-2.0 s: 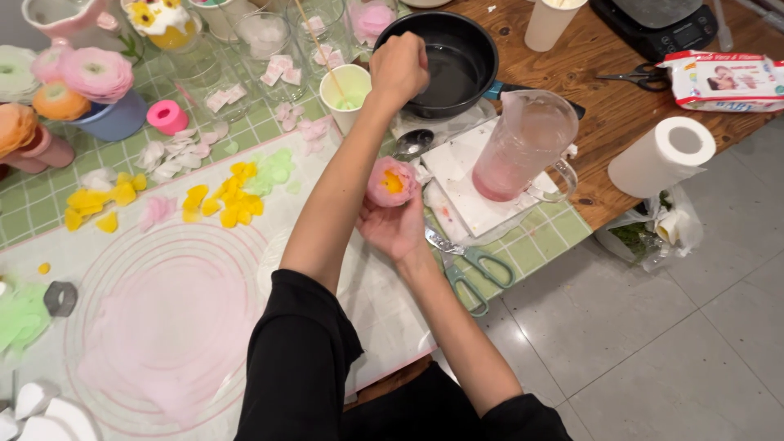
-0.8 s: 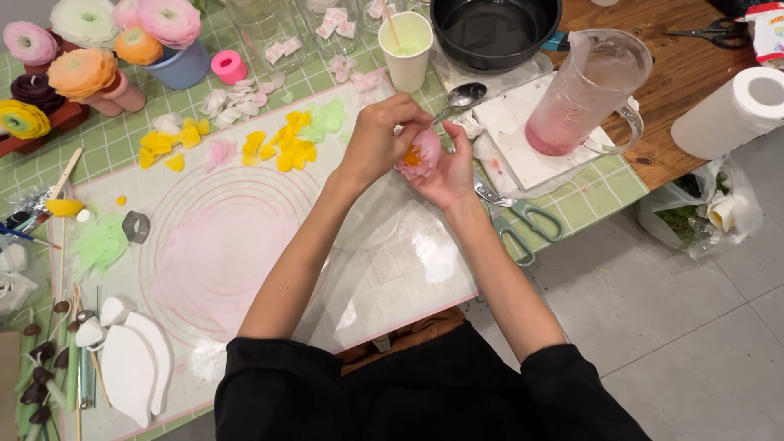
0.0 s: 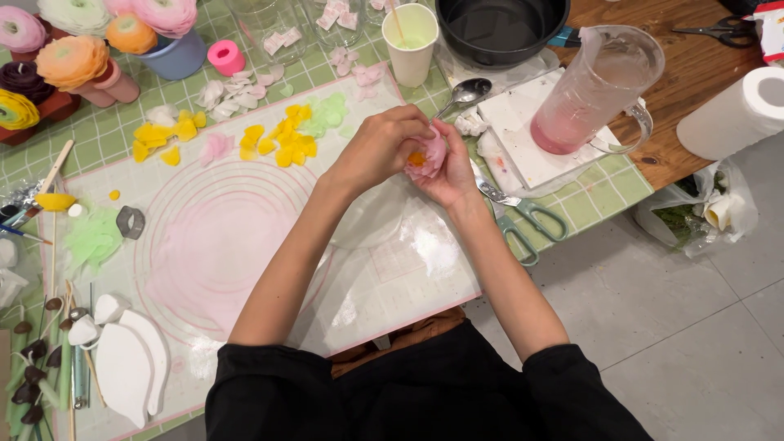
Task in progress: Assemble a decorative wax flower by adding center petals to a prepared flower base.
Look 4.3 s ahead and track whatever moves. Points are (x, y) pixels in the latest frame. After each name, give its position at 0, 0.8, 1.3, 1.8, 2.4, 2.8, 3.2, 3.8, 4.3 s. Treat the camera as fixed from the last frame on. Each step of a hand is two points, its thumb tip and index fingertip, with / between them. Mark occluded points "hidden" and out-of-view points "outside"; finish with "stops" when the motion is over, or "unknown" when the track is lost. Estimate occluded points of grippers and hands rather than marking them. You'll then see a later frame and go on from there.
pink wax flower with yellow center: (424, 156) (422, 157) (421, 159) (419, 154) (423, 136) (423, 134) (419, 131) (422, 137) (429, 134)
left hand: (415, 145)/(429, 135) (410, 149)/(426, 139) (409, 148)/(424, 139) (409, 142)/(422, 131) (422, 126)/(425, 94) (415, 108)/(420, 85) (430, 163)/(410, 88) (428, 167)/(421, 106) (429, 170)/(402, 82)
right hand: (439, 119)/(416, 126) (436, 119)/(414, 125) (433, 122)/(412, 129) (433, 124)/(407, 127) (438, 121)/(398, 121) (443, 122)/(403, 125) (457, 114)/(409, 109) (452, 117)/(417, 113) (461, 110)/(414, 108)

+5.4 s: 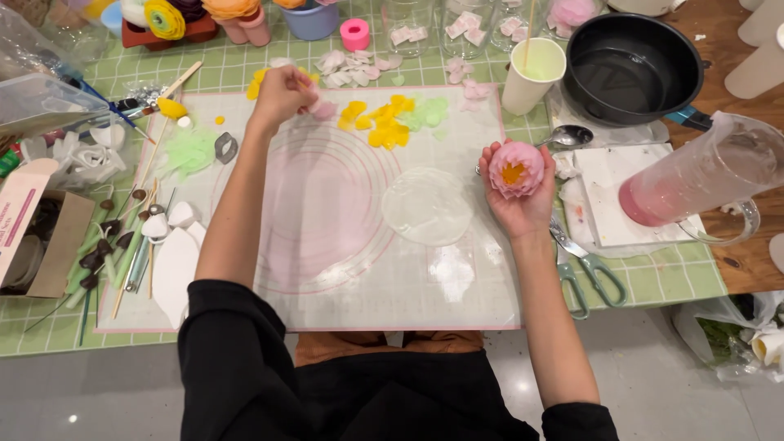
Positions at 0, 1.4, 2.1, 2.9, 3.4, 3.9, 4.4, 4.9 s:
pink wax flower with yellow center: (516, 170) (527, 175) (505, 179) (499, 175) (501, 179) (505, 181) (503, 181) (512, 158)
thin pink wax petal: (314, 97) hidden (603, 65) hidden hidden hidden hidden hidden
left hand: (311, 98)/(307, 90) (600, 71)/(610, 57) (602, 52)/(604, 45) (497, 166)/(507, 157) (483, 173)/(502, 165) (494, 189)/(515, 162) (493, 176)/(514, 161) (521, 145)/(523, 128)
right hand: (546, 147)/(509, 141) (546, 155)/(524, 144) (541, 160)/(516, 146) (531, 147)/(496, 145) (519, 147)/(498, 148) (522, 151)/(501, 149) (519, 152)/(503, 152) (539, 145)/(491, 136)

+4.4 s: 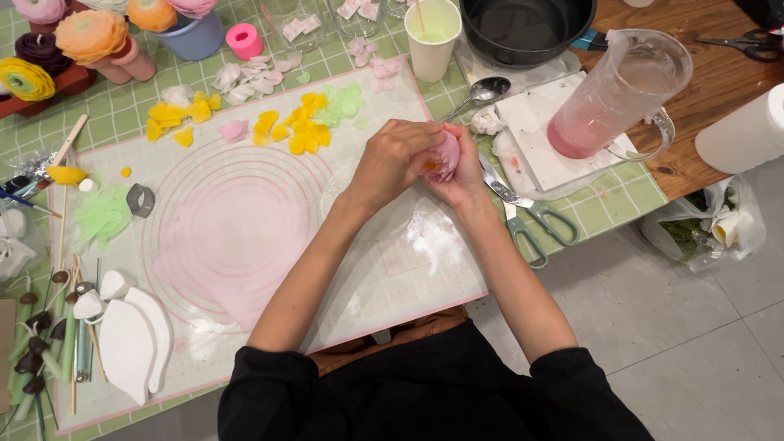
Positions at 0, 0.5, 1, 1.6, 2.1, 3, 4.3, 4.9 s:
pink wax flower with yellow center: (440, 157) (442, 131) (443, 128) (427, 124) (409, 105) (372, 94) (398, 99) (384, 95)
left hand: (428, 156)/(442, 135) (445, 117)/(443, 100) (450, 100)/(448, 94) (440, 154)/(415, 86) (428, 136)/(393, 63) (385, 127)/(356, 54) (392, 124)/(377, 62) (396, 120)/(367, 58)
right hand: (448, 123)/(433, 127) (464, 112)/(417, 115) (464, 117)/(418, 126) (466, 116)/(426, 106) (453, 86)/(403, 82) (406, 79)/(370, 73) (423, 78)/(389, 77) (418, 81)/(381, 84)

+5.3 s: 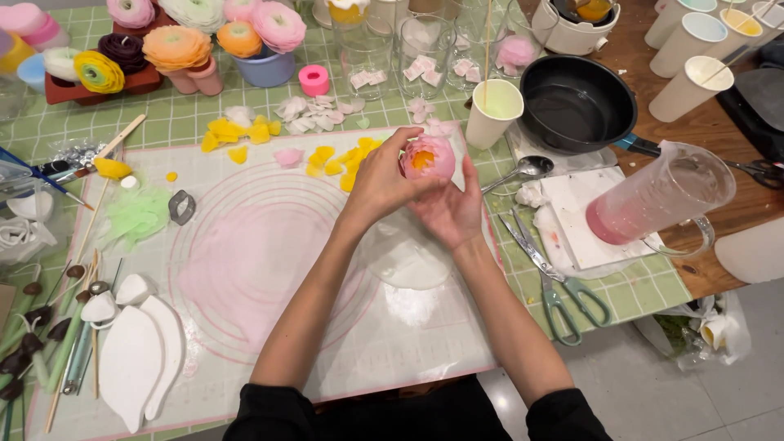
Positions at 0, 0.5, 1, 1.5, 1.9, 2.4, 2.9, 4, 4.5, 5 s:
pink wax flower with yellow center: (428, 160) (436, 155) (453, 162) (456, 168) (453, 169) (453, 170) (449, 170) hidden (452, 152) (451, 147)
thin pink wax petal: (288, 157) (288, 157) (288, 157) (288, 157) (288, 157) (268, 156) (260, 152) (551, 103) (560, 90) (568, 78)
left hand: (442, 185)/(418, 130) (439, 196)/(427, 120) (444, 192)/(449, 128) (261, 105)/(250, 83) (270, 156)/(255, 144) (258, 159)/(250, 134) (248, 149)/(247, 127) (544, 90)/(556, 80) (547, 87)/(555, 82) (565, 75)/(568, 68)
right hand: (465, 157)/(422, 149) (468, 153)/(427, 141) (469, 151)/(435, 138) (476, 150)/(439, 143) (468, 150)/(437, 144) (468, 152)/(435, 146) (461, 153)/(432, 147) (465, 150)/(433, 147) (467, 151)/(455, 145) (465, 141)/(457, 152)

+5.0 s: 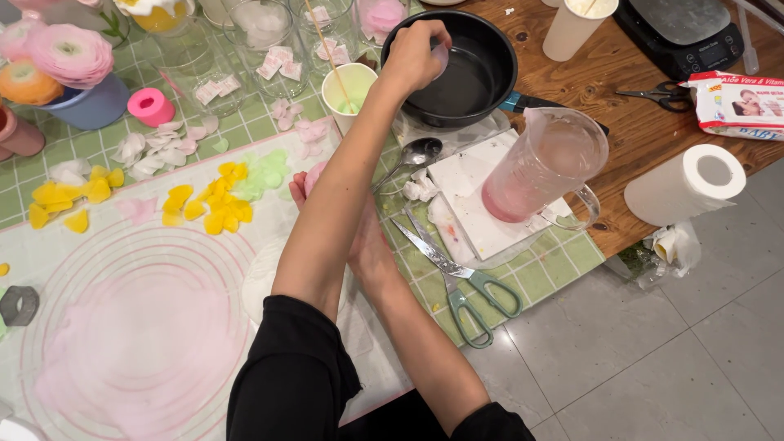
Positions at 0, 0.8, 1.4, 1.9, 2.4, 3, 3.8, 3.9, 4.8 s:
pink wax flower with yellow center: (315, 179) (322, 177) (319, 202) (306, 224) (311, 221) (311, 224) (309, 229) (310, 229) (304, 225)
thin pink wax petal: (439, 59) (434, 86) (287, 146) hidden hidden hidden hidden hidden hidden
left hand: (441, 51)/(443, 42) (426, 65)/(431, 66) (299, 118)/(292, 116) (280, 218)/(280, 206) (288, 232)/(289, 220) (287, 233)/(287, 221) (286, 240)/(286, 230) (286, 241)/(286, 233) (282, 235)/(277, 216)
right hand: (331, 167)/(322, 183) (341, 161)/(326, 173) (337, 171)/(304, 165) (326, 175)/(289, 189) (322, 175)/(300, 181) (318, 182)/(305, 183) (315, 183)/(300, 191) (314, 186)/(304, 190) (321, 186)/(296, 192)

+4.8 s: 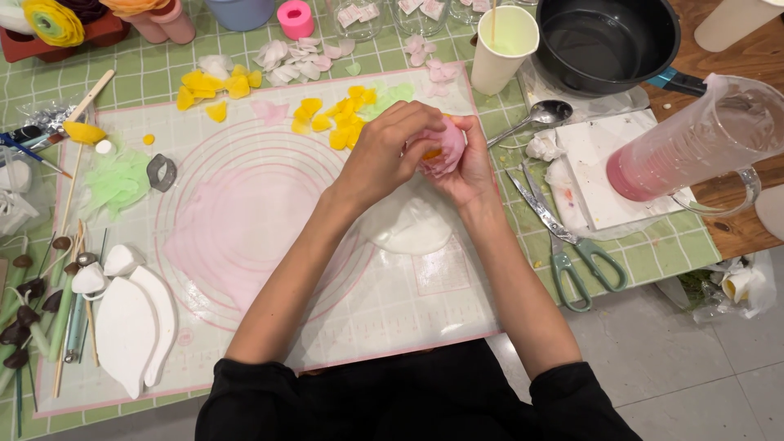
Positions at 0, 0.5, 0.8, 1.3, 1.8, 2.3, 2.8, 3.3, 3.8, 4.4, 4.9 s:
pink wax flower with yellow center: (441, 147) (445, 135) (429, 125) (430, 131) (434, 130) (437, 133) (430, 134) (425, 131) (439, 126) (452, 117) (447, 127)
left hand: (431, 148)/(438, 126) (444, 182)/(447, 95) (440, 168)/(424, 85) (443, 172)/(427, 96) (450, 180)/(431, 81) (427, 112)/(437, 96) (431, 126)/(430, 96) (428, 123)/(425, 97) (439, 131)/(433, 93) (463, 157)/(453, 71) (219, 65)/(206, 44)
right hand: (457, 116)/(428, 118) (459, 114)/(432, 105) (460, 107)/(412, 111) (456, 109)/(414, 117) (458, 104)/(422, 104) (475, 105)/(458, 98) (471, 106)/(455, 105) (450, 110)/(450, 108) (471, 107)/(465, 98) (495, 101)/(452, 77) (484, 105)/(453, 78)

